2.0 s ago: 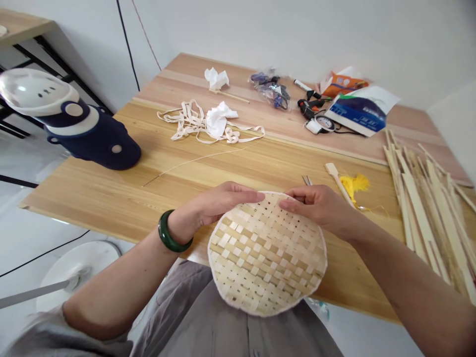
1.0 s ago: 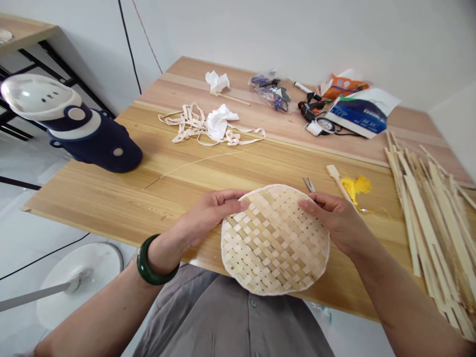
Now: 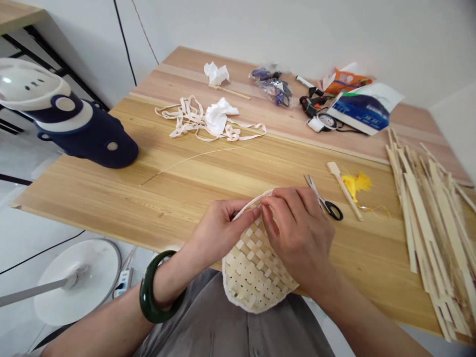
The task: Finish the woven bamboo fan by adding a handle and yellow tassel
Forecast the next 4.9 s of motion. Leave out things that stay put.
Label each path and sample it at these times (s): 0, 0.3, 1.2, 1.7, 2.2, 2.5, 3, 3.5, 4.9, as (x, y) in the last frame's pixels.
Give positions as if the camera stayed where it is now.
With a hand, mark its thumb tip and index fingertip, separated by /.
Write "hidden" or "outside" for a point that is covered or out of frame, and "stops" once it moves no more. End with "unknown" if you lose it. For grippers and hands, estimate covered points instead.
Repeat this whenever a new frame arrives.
round woven bamboo fan: (262, 253) (262, 255) (262, 254) (265, 257) (269, 262) (272, 259) (271, 255) (274, 254) (265, 244)
black-handled scissors: (321, 200) (321, 200) (321, 200) (321, 200) (321, 200) (321, 200) (319, 200) (322, 208) (288, 235)
left hand: (266, 211)/(267, 224) (263, 211)/(263, 224) (262, 214)/(258, 232) (265, 214)/(268, 225) (266, 219)/(269, 233) (267, 218)/(272, 226) (257, 208)/(265, 210) (256, 204)/(257, 214) (256, 202)/(263, 206)
right hand: (268, 205)/(263, 207) (274, 205)/(270, 204) (274, 207)/(270, 210) (272, 208)/(267, 207) (277, 210)/(272, 214) (289, 206)/(286, 207) (321, 210)/(325, 202) (332, 220)/(323, 207) (315, 244)/(281, 248)

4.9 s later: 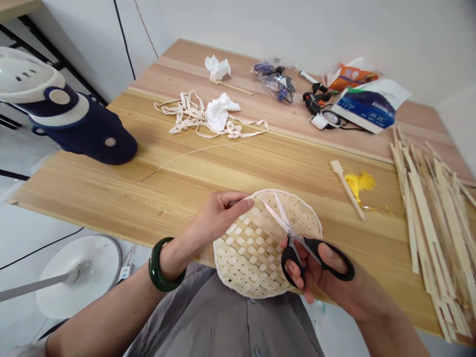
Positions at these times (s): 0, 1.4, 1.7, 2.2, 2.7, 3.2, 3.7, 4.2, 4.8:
round woven bamboo fan: (266, 244) (268, 244) (270, 245) (271, 246) (272, 247) (274, 247) (274, 247) (272, 246) (276, 248)
black-handled scissors: (292, 236) (286, 241) (288, 237) (291, 239) (291, 240) (291, 239) (291, 240) (308, 222) (326, 203)
left hand: (258, 201)/(265, 205) (260, 204)/(267, 210) (261, 205)/(268, 211) (261, 206)/(268, 212) (261, 206)/(268, 213) (264, 208)/(271, 216) (264, 209)/(270, 215) (262, 211)/(267, 212) (265, 212)/(270, 214)
right hand: (319, 245)/(283, 248) (310, 252)/(277, 252) (314, 243)/(279, 251) (320, 248)/(281, 252) (318, 244)/(283, 253) stops

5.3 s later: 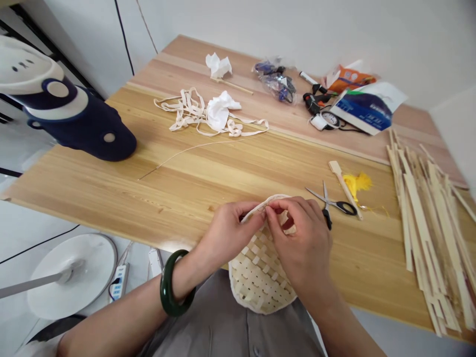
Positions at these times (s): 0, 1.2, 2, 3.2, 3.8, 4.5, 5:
round woven bamboo fan: (268, 256) (272, 257) (271, 256) (270, 259) (272, 254) (280, 256) (283, 253)
left hand: (269, 213)/(279, 220) (273, 220)/(283, 222) (269, 217)/(276, 218) (271, 218)/(282, 222) (272, 211)/(282, 201) (268, 205)/(272, 209) (267, 203)/(268, 205)
right hand: (271, 208)/(270, 210) (286, 211)/(283, 206) (287, 213)/(285, 214) (277, 214)/(272, 219) (281, 209)/(280, 212) (284, 201)/(279, 204) (336, 217)/(338, 209)

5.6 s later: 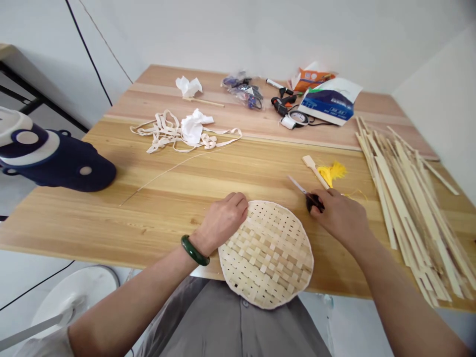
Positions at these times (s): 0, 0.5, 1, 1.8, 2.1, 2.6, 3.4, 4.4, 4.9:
black-handled scissors: (306, 194) (290, 213) (280, 221) (271, 218) (270, 218) (282, 218) (261, 234) (261, 234) (270, 235)
left hand: (247, 208)/(245, 211) (244, 206)/(244, 207) (243, 207)/(243, 208) (244, 206)/(243, 208) (244, 205)/(244, 208) (238, 209)/(238, 213) (237, 209)/(238, 213) (234, 208)/(236, 211) (240, 212)/(243, 211)
right hand: (317, 205)/(312, 198) (302, 224)/(292, 213) (294, 229)/(285, 221) (289, 223)/(278, 222) (289, 224)/(276, 222) (292, 234)/(282, 220) (270, 237)/(254, 243) (267, 238)/(255, 249) (277, 241)/(264, 245)

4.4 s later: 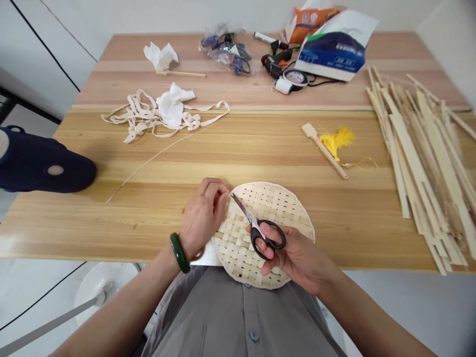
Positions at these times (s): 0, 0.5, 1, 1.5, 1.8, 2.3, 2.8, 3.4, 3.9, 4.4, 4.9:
round woven bamboo fan: (263, 235) (261, 235) (262, 235) (262, 235) (260, 235) (258, 234) (259, 233) (260, 235) (260, 235) (260, 235) (264, 225)
black-handled scissors: (252, 220) (264, 219) (268, 219) (265, 224) (268, 213) (257, 211) (255, 211) (273, 196) (366, 150) stops
left hand: (225, 193)/(228, 196) (233, 197)/(236, 195) (225, 193)/(229, 195) (231, 196)/(235, 197) (229, 196)/(231, 199) (227, 193)/(228, 196) (226, 193)/(228, 196) (209, 192)/(209, 191) unknown
right hand: (261, 223)/(249, 235) (272, 225)/(259, 230) (267, 229)/(261, 228) (265, 237)/(260, 227) (278, 226)/(272, 214) (275, 220)/(264, 210) (273, 216)/(260, 207) (288, 203)/(281, 194) (364, 154)/(374, 159) (329, 165)/(328, 168) (278, 271)/(251, 254)

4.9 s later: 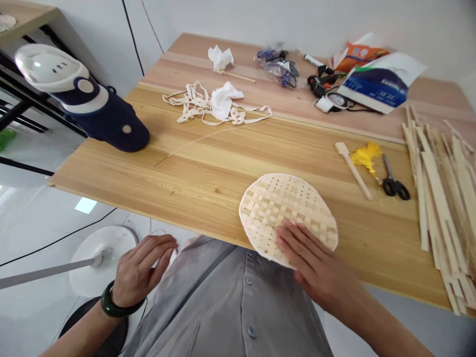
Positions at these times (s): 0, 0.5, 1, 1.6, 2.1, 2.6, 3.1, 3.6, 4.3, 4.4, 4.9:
round woven bamboo fan: (288, 220) (333, 207) (395, 190) (281, 169) (276, 169) (283, 168) (280, 135) (284, 131) (282, 133) (284, 131) (294, 123)
left hand: (169, 249)/(181, 247) (287, 280)/(292, 237) (318, 227)/(321, 220) (255, 162)/(257, 162) (252, 161)/(253, 158) (234, 139)/(250, 143) (247, 149)/(250, 142) (249, 156)/(254, 144) (251, 158)/(257, 149) (251, 158)/(257, 147) (292, 155)/(292, 157)

